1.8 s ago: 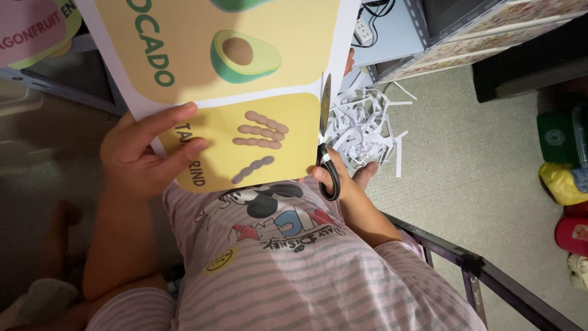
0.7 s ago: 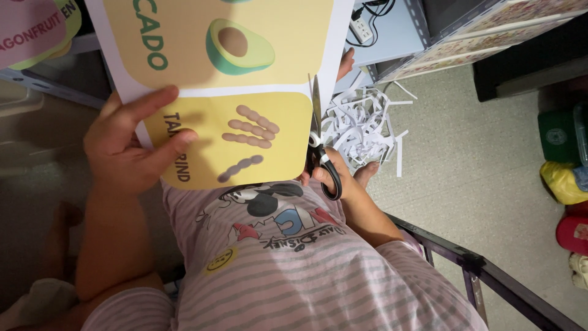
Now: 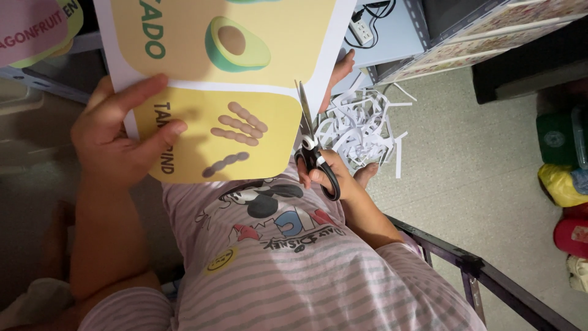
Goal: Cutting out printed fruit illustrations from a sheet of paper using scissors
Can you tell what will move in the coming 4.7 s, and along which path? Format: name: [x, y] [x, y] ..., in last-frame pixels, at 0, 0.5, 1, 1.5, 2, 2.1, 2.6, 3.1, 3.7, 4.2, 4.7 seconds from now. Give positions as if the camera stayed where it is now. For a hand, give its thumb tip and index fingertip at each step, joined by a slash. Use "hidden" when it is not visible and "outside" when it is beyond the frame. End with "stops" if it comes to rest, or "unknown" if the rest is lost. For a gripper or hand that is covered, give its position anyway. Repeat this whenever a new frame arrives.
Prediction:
black-handled scissors: [310, 145] [285, 129] [271, 122] [277, 118] [279, 118] [279, 118] [278, 119] [279, 122] [280, 125] [280, 127] [280, 130]
printed fruit sheet with yellow tamarind card: [223, 88] [213, 78] [200, 68] [205, 71] [205, 74] [204, 74] [206, 74] [206, 75] stops
left hand: [182, 120]/[157, 80] [131, 100]/[105, 65] [208, 133]/[167, 106] [234, 138]/[194, 112] [233, 139]/[194, 114] [233, 138]/[193, 114] [233, 138]/[193, 115] [230, 138]/[190, 114] [227, 134]/[185, 108] [222, 128]/[180, 104] [219, 123]/[175, 99]
right hand: [311, 173]/[305, 182] [286, 151]/[279, 163] [271, 144]/[266, 158] [277, 141]/[266, 153] [277, 141]/[267, 153] [277, 141]/[267, 154] [279, 140]/[269, 154] [280, 142]/[271, 158] [284, 145]/[276, 161] stops

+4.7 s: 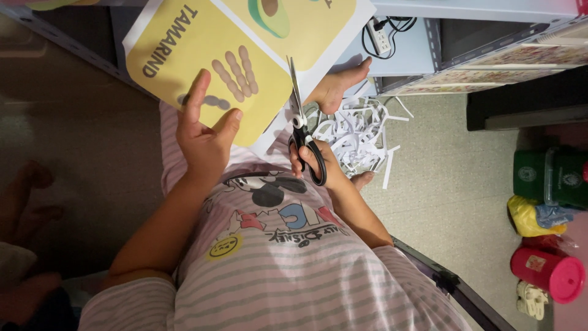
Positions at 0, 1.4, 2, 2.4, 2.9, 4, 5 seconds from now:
left hand: [242, 109]/[205, 76] [223, 99]/[197, 60] [226, 101]/[197, 56] [230, 106]/[199, 61] [226, 104]/[196, 57] stops
right hand: [299, 146]/[292, 159] [299, 156]/[295, 165] [299, 156]/[293, 167] [301, 155]/[293, 166] [302, 159]/[294, 167] stops

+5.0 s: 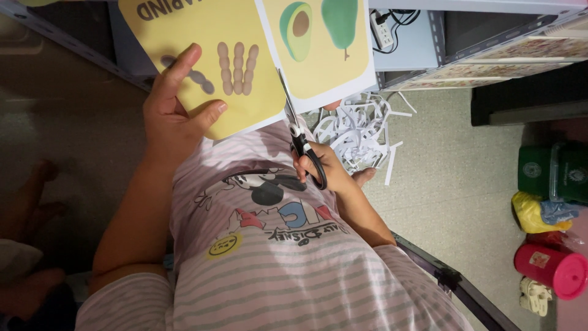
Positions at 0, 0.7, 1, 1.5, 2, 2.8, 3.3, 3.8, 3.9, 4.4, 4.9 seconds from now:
black-handled scissors: [296, 131] [295, 128] [293, 128] [297, 129] [295, 129] [299, 129] [300, 127] [298, 126] [296, 126] [291, 122] [279, 120]
printed fruit sheet with yellow tamarind card: [242, 55] [249, 61] [247, 63] [234, 73] [231, 75] [234, 78] [238, 84] [235, 97] [233, 98] [228, 111] [219, 125]
left hand: [222, 104]/[195, 54] [228, 112]/[206, 65] [227, 113]/[204, 66] [232, 122]/[214, 76] [229, 126]/[206, 77] [235, 131]/[212, 82] [237, 137]/[216, 88] [237, 148]/[217, 99] [235, 150]/[216, 101] [231, 159]/[212, 112] [222, 171]/[204, 127]
right hand: [301, 161]/[297, 165] [299, 157]/[295, 164] [298, 159]/[298, 167] [296, 153]/[293, 164] [294, 153]/[289, 163] [296, 153]/[288, 162] [296, 151]/[290, 162] [296, 149]/[288, 162] [295, 151]/[289, 161] [290, 141]/[286, 153] [280, 143]/[282, 155]

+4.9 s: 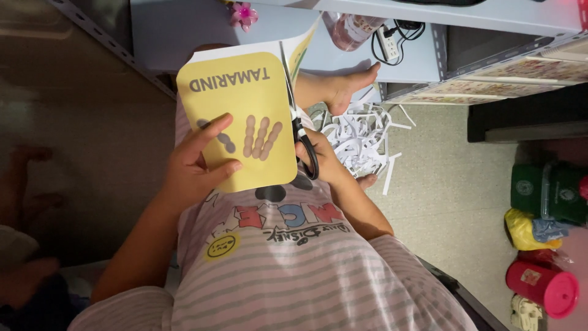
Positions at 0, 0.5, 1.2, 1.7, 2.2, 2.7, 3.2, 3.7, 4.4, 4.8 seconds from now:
black-handled scissors: [295, 119] [278, 122] [292, 122] [295, 121] stops
printed fruit sheet with yellow tamarind card: [238, 119] [222, 130] [234, 129] [239, 129] [243, 128] [242, 128] [238, 121] stops
left hand: [237, 164]/[224, 119] [221, 173]/[208, 131] [231, 172]/[221, 131] [238, 173]/[228, 133] [241, 173]/[230, 131] [240, 171]/[229, 130] [233, 164]/[228, 125] [231, 162]/[226, 122] [220, 164]/[213, 122] [216, 164]/[211, 118]
right hand: [294, 140]/[294, 152] [278, 143]/[273, 158] [297, 141]/[290, 156] [297, 138]/[284, 148] [298, 135]/[275, 139] [300, 136]/[274, 139] [304, 144]/[286, 157] [304, 144]/[287, 156] [309, 147]/[290, 154] [310, 150]/[293, 157]

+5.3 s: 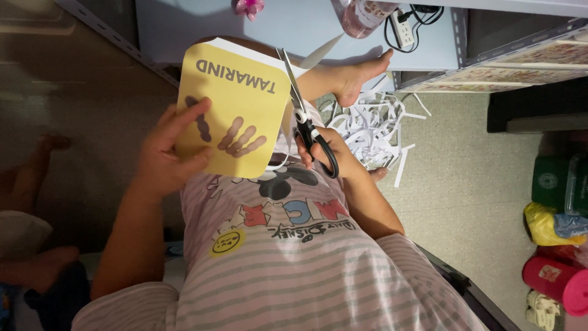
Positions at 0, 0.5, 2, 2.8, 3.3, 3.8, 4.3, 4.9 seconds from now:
black-handled scissors: [302, 119] [306, 112] [320, 110] [319, 109] [320, 112] [318, 116] [315, 119] [314, 125]
printed fruit sheet with yellow tamarind card: [231, 109] [229, 85] [247, 82] [247, 82] [243, 81] [233, 79] [224, 78] [214, 75]
left hand: [208, 155]/[205, 107] [184, 115]/[149, 69] [237, 147]/[219, 123] [237, 148]/[218, 122] [234, 142]/[216, 115] [226, 136]/[207, 111] [214, 133]/[197, 108] [196, 126]/[182, 97]
right hand: [313, 148]/[300, 154] [316, 140]/[301, 149] [325, 144]/[296, 147] [327, 141]/[301, 146] [328, 144]/[307, 153] [328, 151]/[312, 159] [326, 153]/[310, 159] [325, 158]/[312, 161]

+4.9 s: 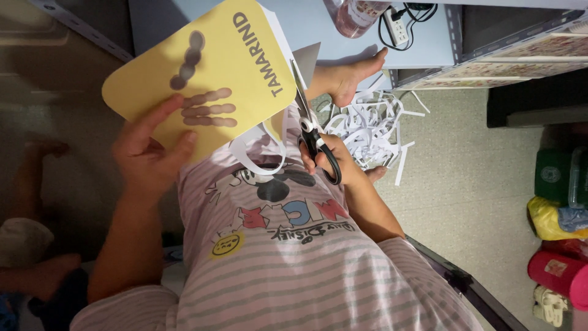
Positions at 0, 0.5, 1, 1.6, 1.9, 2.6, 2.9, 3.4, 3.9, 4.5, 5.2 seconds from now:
printed fruit sheet with yellow tamarind card: [206, 79] [199, 80] [197, 80] [203, 83] [206, 93] [208, 95] [219, 103] [220, 105] [226, 110] [220, 108] [221, 117]
left hand: [190, 131]/[175, 102] [184, 128]/[169, 96] [182, 128]/[167, 96] [187, 131]/[175, 103] [191, 137]/[180, 109] [190, 138]/[182, 110] [201, 152]/[192, 120] [200, 146]/[195, 119] [204, 154]/[199, 125] [199, 151]/[193, 120] [196, 154]/[194, 126]
right hand: [320, 158]/[308, 162] [318, 160]/[310, 163] [316, 161]/[308, 161] [315, 159]/[304, 161] [318, 160]/[304, 161] [314, 158]/[308, 162] [307, 155]/[299, 161] [302, 149]/[307, 161] [302, 150]/[300, 158] [301, 149]/[303, 162] [297, 145]/[295, 151]

